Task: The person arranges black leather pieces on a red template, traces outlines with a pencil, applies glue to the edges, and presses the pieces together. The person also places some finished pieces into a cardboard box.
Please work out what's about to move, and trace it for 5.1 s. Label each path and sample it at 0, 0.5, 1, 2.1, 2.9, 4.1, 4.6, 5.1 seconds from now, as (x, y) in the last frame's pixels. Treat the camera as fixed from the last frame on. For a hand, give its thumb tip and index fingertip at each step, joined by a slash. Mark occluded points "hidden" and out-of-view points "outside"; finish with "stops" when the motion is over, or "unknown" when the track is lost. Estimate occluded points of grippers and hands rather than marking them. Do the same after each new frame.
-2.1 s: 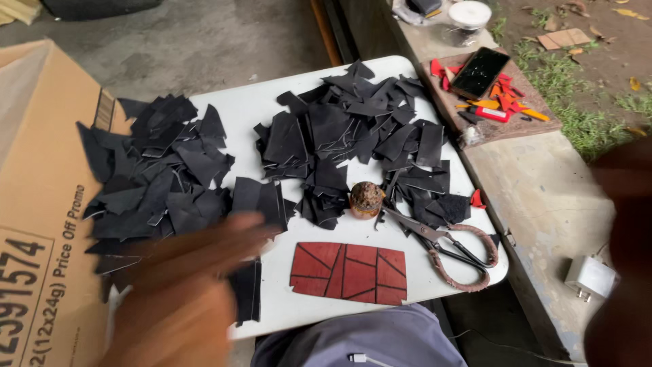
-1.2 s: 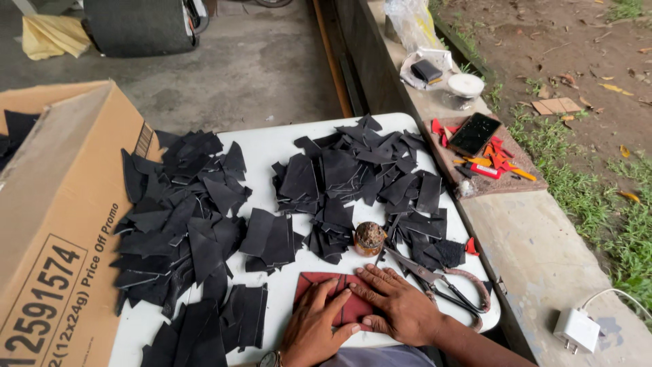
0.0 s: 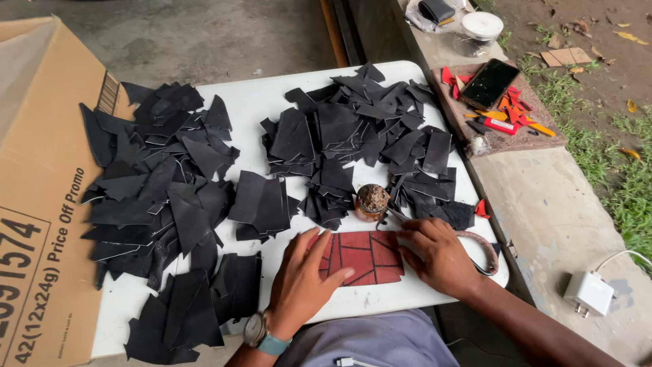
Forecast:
small crusted glue jar: (371, 203) (374, 200) (420, 184) (392, 200) (392, 189) stops
large scissors: (467, 245) (467, 245) (467, 245) (459, 239) (461, 228) stops
left hand: (351, 270)/(331, 229) (349, 228)/(343, 202) (344, 289)/(335, 256) (340, 301)/(332, 264) (332, 291)/(325, 263) (320, 111)/(316, 96) (287, 231)/(276, 187) (312, 202)/(303, 187)
right hand: (403, 251)/(399, 232) (369, 218)/(376, 172) (414, 209)/(429, 155) (384, 216)/(403, 169) (384, 207)/(399, 163) (410, 131)/(409, 97) (392, 248)/(386, 234) (383, 222)/(416, 161)

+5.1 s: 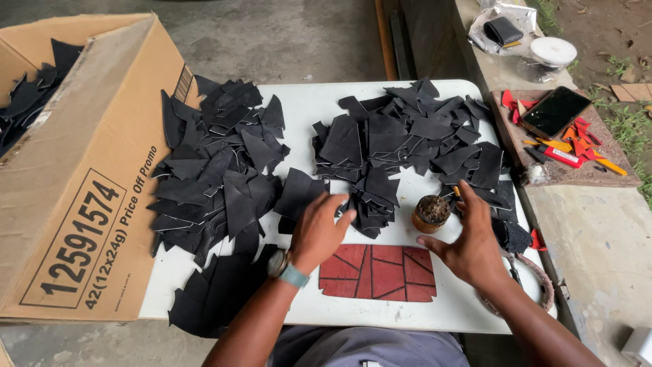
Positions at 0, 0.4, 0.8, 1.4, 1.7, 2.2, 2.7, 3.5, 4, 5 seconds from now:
small crusted glue jar: (431, 214) (434, 203) stops
pointed black leather piece: (380, 187) (383, 185) (381, 175) (387, 244) (383, 269) (386, 264) (388, 280) (400, 236) (389, 236) (396, 249)
angular black leather piece: hidden hidden (385, 195) (379, 276) (411, 260) (429, 251) (418, 256) (442, 256) (441, 260) (395, 283)
left hand: (353, 211)/(345, 195) (380, 193)/(362, 178) (375, 187)/(366, 171) (377, 253)/(380, 235) (380, 267)/(384, 246) (380, 262)/(379, 250) (377, 276)/(384, 251) (390, 250)/(394, 231) (392, 232)/(395, 224) (385, 239)/(385, 232)
right hand: (421, 239)/(463, 182) (422, 219)/(452, 166) (424, 224)/(458, 167) (411, 272)/(420, 226) (425, 245)/(425, 230) (440, 270)/(440, 242) (430, 267)/(427, 238) (454, 260)/(451, 239) (452, 259)/(449, 245) (412, 307)/(409, 269)

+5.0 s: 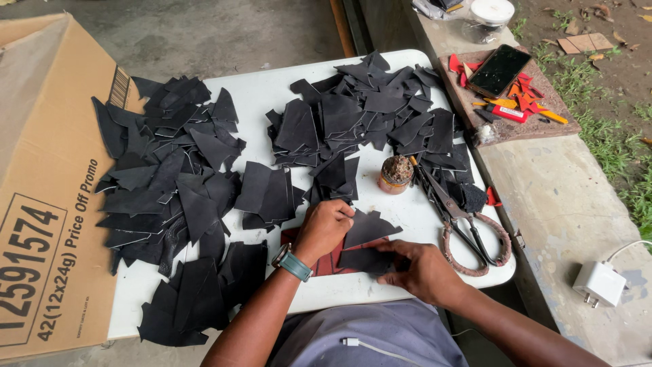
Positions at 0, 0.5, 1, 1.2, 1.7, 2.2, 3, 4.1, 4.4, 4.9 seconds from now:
black pencil with yellow end: (427, 185) (427, 185) (427, 185) (427, 185) (427, 185) (427, 185) (427, 180) (399, 213) (375, 210) (393, 190)
pair of overlapping black leather pieces: (264, 192) (264, 192) (264, 192) (264, 192) (264, 192) (264, 192) (267, 185) (270, 237) stops
left hand: (352, 220)/(353, 212) (366, 277)/(345, 240) (365, 276)/(345, 250) (366, 276)/(348, 249) (367, 274)/(346, 247) (339, 243)/(327, 229) (269, 179)/(248, 163) (350, 273)/(341, 247) (354, 276)/(344, 250) (338, 259)/(323, 234)
right hand: (384, 283)/(378, 246) (406, 247)/(388, 198) (405, 236)/(394, 204) (404, 232)/(394, 203) (404, 230)/(396, 202) (394, 249)/(389, 224) (443, 183)/(452, 178) (392, 226)/(389, 210) (369, 230)/(366, 209) (391, 203)/(387, 193)

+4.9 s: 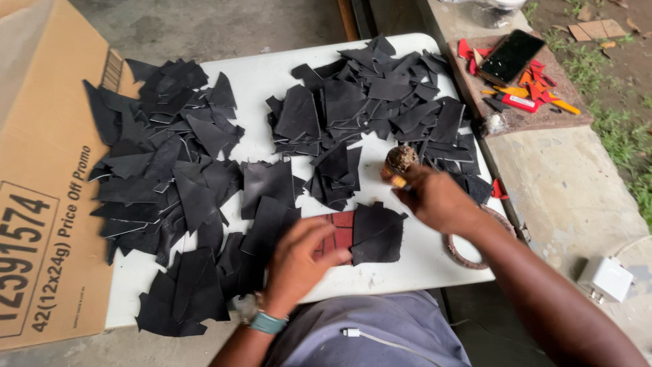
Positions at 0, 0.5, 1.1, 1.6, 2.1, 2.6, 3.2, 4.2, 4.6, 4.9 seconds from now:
black pencil with yellow end: (402, 183) (440, 207) (395, 221) stops
pair of overlapping black leather pieces: (271, 228) (281, 228) (336, 231) (338, 230) (337, 230) (339, 238) (345, 237) (343, 233) (343, 237) (313, 223)
left hand: (343, 253)/(327, 226) (283, 221)/(259, 198) (328, 220)/(317, 187) (337, 220)/(327, 191) (336, 219)/(328, 190) (337, 229)/(321, 203) (340, 228)/(324, 205) (331, 217)/(323, 201) (331, 222)/(322, 204) (304, 205)/(301, 188)
right hand: (399, 196)/(395, 185) (427, 228)/(418, 211) (388, 248)/(383, 231) stops

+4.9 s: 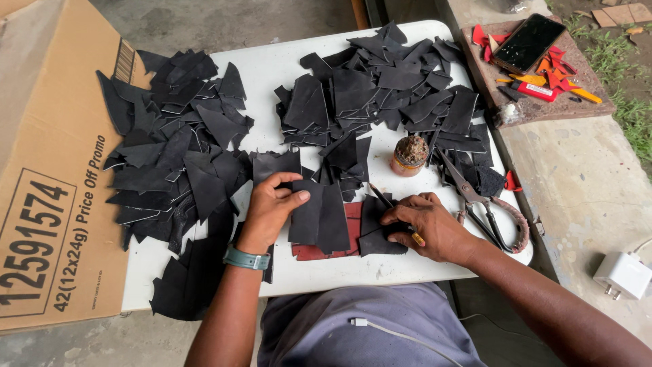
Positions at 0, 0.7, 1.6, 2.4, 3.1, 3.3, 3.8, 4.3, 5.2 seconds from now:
black pencil with yellow end: (396, 214) (425, 211) (425, 230) (429, 229) (428, 230) (428, 231) (425, 223) (395, 215) (396, 215)
pair of overlapping black leather pieces: (319, 215) (331, 228) (315, 240) (315, 240) (317, 244) (317, 244) (316, 241) (317, 242) (340, 235)
left hand: (310, 197)/(307, 180) (356, 244)/(346, 220) (353, 213)/(359, 203) (352, 207)/(361, 198) (349, 208)/(361, 198) (349, 208)/(361, 198) (322, 228)/(313, 196) (323, 222)/(314, 204) (335, 215)/(322, 201)
right hand: (393, 242)/(387, 226) (414, 235)/(409, 213) (403, 260)/(416, 238) (410, 256)/(418, 233) (411, 257)/(417, 233) (414, 258)/(417, 234) (412, 246)/(412, 224) (390, 246)/(386, 221) (390, 246)/(386, 222)

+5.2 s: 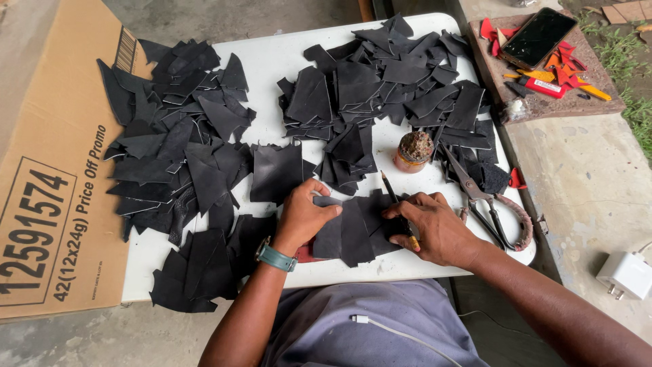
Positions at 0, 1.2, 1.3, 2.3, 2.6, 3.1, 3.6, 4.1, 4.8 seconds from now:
black pencil with yellow end: (400, 211) (432, 219) (431, 221) (409, 208) (395, 210) stops
left hand: (338, 209)/(325, 195) (370, 202)/(363, 199) (369, 201)/(363, 199) (334, 222)/(314, 191) (337, 230)/(317, 201) (327, 212)/(322, 198) (334, 216)/(322, 200) (341, 233)/(336, 212) (359, 246)/(355, 227)
right hand: (394, 242)/(390, 218) (412, 252)/(425, 224) (413, 252)/(424, 223) (401, 235)/(396, 210) (392, 240)/(386, 215) stops

